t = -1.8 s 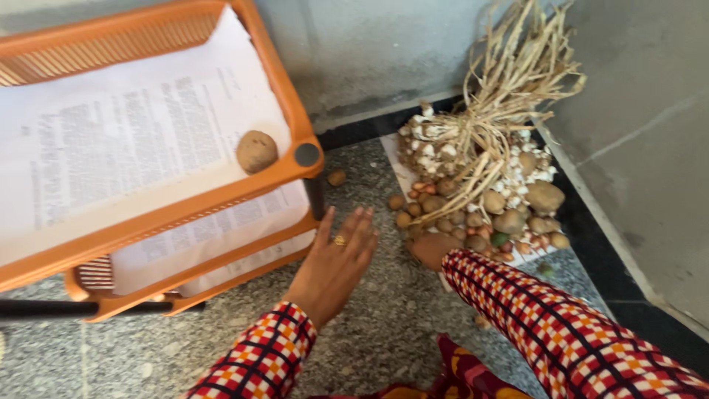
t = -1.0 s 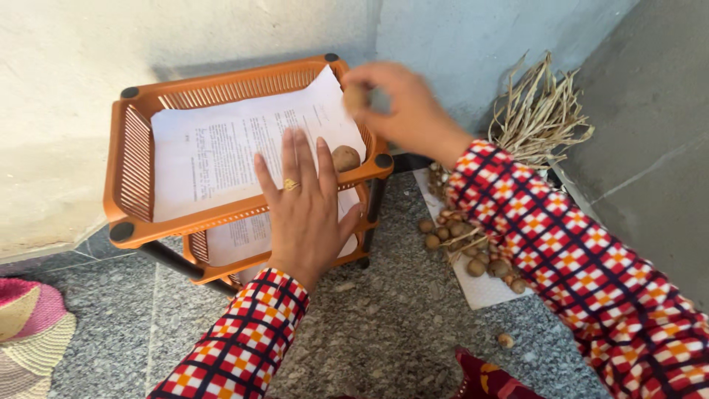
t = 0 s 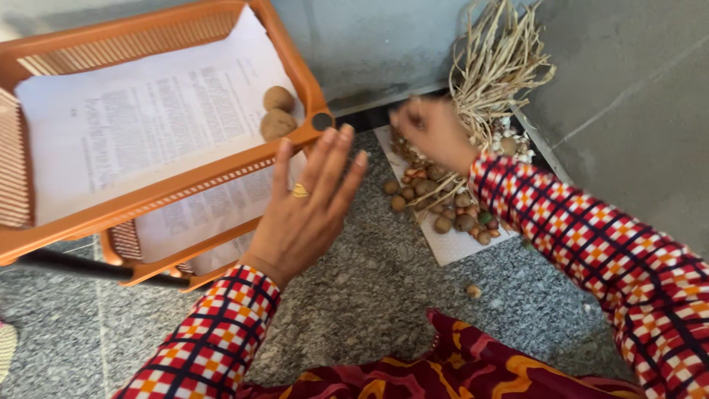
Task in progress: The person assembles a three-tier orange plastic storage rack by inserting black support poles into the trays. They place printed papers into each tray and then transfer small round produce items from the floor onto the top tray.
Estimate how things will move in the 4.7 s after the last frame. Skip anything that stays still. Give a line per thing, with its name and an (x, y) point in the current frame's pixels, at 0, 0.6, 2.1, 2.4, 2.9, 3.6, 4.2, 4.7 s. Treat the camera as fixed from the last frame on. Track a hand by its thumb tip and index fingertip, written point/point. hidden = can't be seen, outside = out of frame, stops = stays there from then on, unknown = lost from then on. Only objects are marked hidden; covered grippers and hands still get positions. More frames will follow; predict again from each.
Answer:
round potato with a sprout: hidden hidden (249, 80) (254, 94) stops
left hand: (336, 197)/(358, 149) (361, 213)/(396, 174) (280, 181)/(248, 127) (279, 179)/(253, 115) (369, 225)/(403, 184) (381, 233)/(413, 194) (379, 230)/(409, 192) (385, 234)/(413, 194)
right hand: (396, 120)/(403, 126) (451, 233)/(438, 228) (268, 70)/(272, 67) (262, 55)/(276, 56) (424, 129)/(427, 132) (465, 228)/(464, 224) (454, 243)/(451, 230) (485, 210)/(493, 200)

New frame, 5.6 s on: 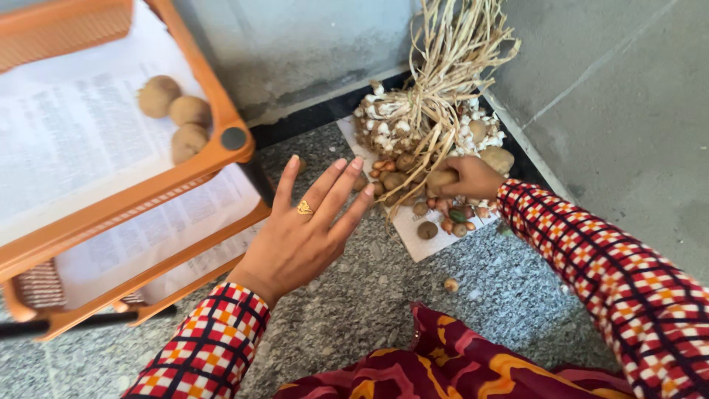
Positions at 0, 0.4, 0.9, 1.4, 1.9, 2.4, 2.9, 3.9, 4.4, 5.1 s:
large oval potato: (441, 180) (349, 58) (126, 34) (148, 68) stops
small tapered potato: hidden hidden hidden hidden hidden hidden hidden (144, 4) (153, 30) (134, 36)
left hand: (342, 231)/(368, 188) (276, 207)/(278, 158) (235, 203)/(180, 141) (230, 201)/(186, 135) (334, 239)/(359, 197) (356, 238)/(379, 198) (348, 237)/(369, 196) (224, 200)/(164, 136) (229, 202)/(178, 142) (262, 205)/(259, 151)
right hand: (442, 191)/(441, 174) (353, 70)/(355, 44) (158, 63)/(118, 9) (162, 42)/(156, 31) (419, 143)/(425, 142) (432, 207)/(428, 196) (433, 211)/(428, 202) (173, 26)/outside (177, 36)/(164, 11) (295, 51)/(299, 36)

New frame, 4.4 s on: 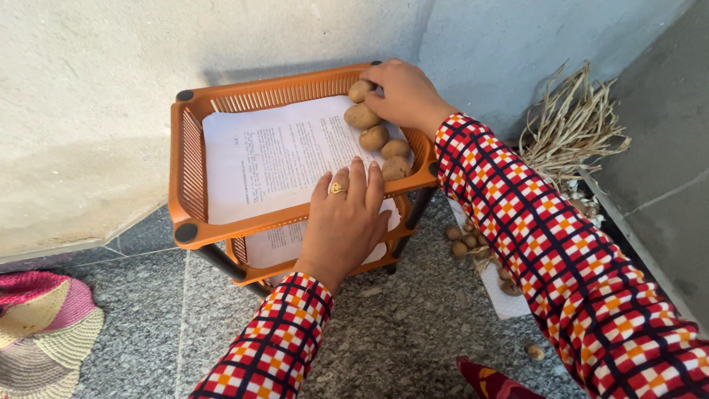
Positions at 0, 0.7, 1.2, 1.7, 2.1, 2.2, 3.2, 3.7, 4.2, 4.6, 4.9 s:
medium round brown potato: hidden hidden hidden hidden (471, 132) (464, 110) (407, 152) (369, 180) stops
small round tan potato: (470, 241) (470, 241) (470, 241) (470, 241) (470, 241) (470, 241) (470, 241) (470, 241) (462, 219) (457, 201) (451, 184)
left hand: (387, 213)/(372, 165) (410, 221)/(423, 181) (441, 261)/(460, 225) (439, 267)/(455, 237) (441, 238)/(458, 207) (429, 225)/(444, 191) (368, 207)/(357, 161) (418, 232)/(439, 196) (432, 266)/(452, 237) (438, 265)/(453, 238) (435, 245)/(451, 219)
right hand: (368, 95)/(364, 79) (447, 116)/(451, 106) (489, 243)/(483, 237) (482, 251)/(477, 236) (465, 137)/(472, 124) (457, 119)/(464, 103) (365, 159)/(361, 150) (450, 136)/(455, 143) (459, 253)/(457, 245) (452, 250)/(447, 243) (448, 190)/(446, 175)

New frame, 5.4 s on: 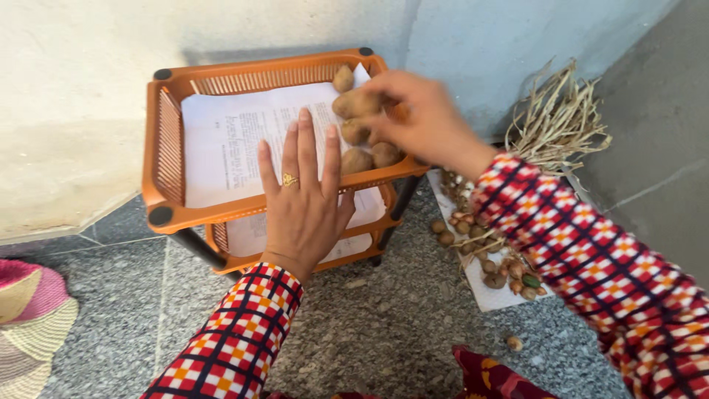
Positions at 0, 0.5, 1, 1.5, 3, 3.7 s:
small round tan potato: (367, 104) (330, 147) stops
left hand: (350, 191)/(337, 128) (346, 198)/(334, 134) (384, 199)/(390, 158) (378, 191)/(382, 161) (349, 195)/(343, 161) (363, 194)/(371, 162)
right hand: (371, 122)/(366, 96) (333, 133)/(335, 130) (435, 130)/(438, 140) (445, 248)/(441, 244) (315, 131)/(320, 129) (427, 172)/(432, 168)

